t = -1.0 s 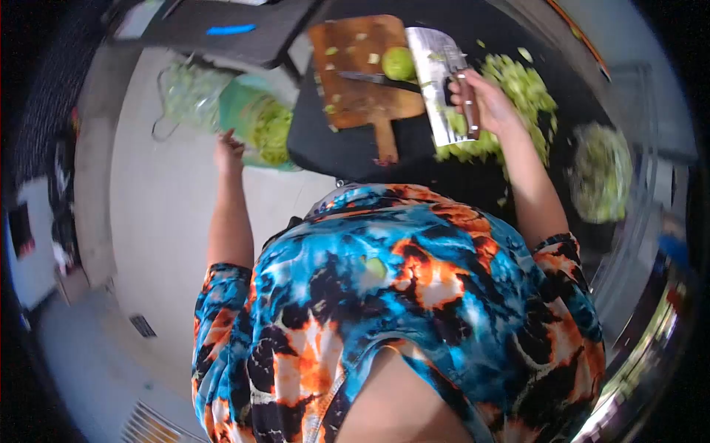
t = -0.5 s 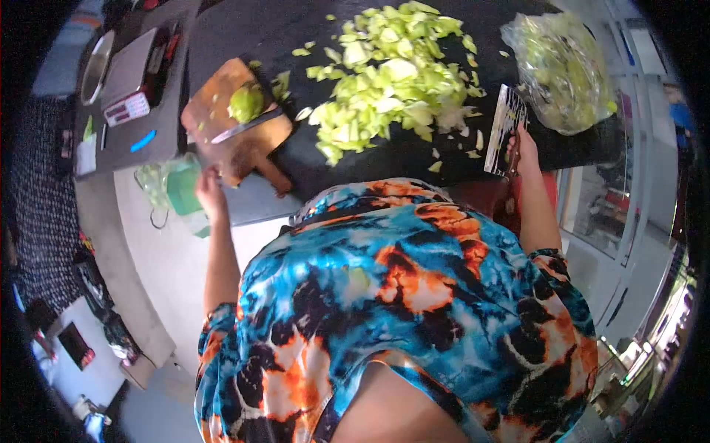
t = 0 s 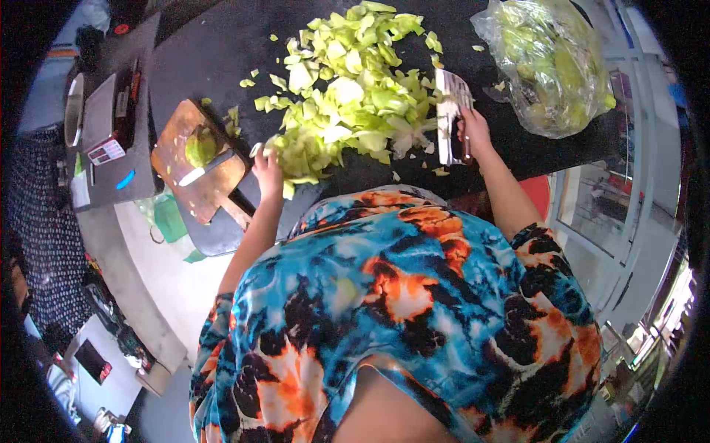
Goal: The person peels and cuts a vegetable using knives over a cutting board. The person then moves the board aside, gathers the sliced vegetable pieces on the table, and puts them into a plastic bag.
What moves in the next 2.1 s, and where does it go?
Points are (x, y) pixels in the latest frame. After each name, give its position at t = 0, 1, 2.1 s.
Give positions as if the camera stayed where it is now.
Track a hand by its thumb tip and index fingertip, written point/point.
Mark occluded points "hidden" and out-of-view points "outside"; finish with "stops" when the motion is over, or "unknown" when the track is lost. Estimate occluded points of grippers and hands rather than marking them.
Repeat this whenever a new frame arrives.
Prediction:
cleaver with brown wooden handle: (453, 115) hidden (283, 139)
bunch of pale green vegetable slices: (353, 120) (353, 93) (157, 159)
left hand: (276, 153)/(263, 145) (355, 93)/(326, 81) (225, 106)/(220, 101)
right hand: (461, 106)/(458, 114) (389, 89)/(388, 93) (258, 84)/(262, 95)

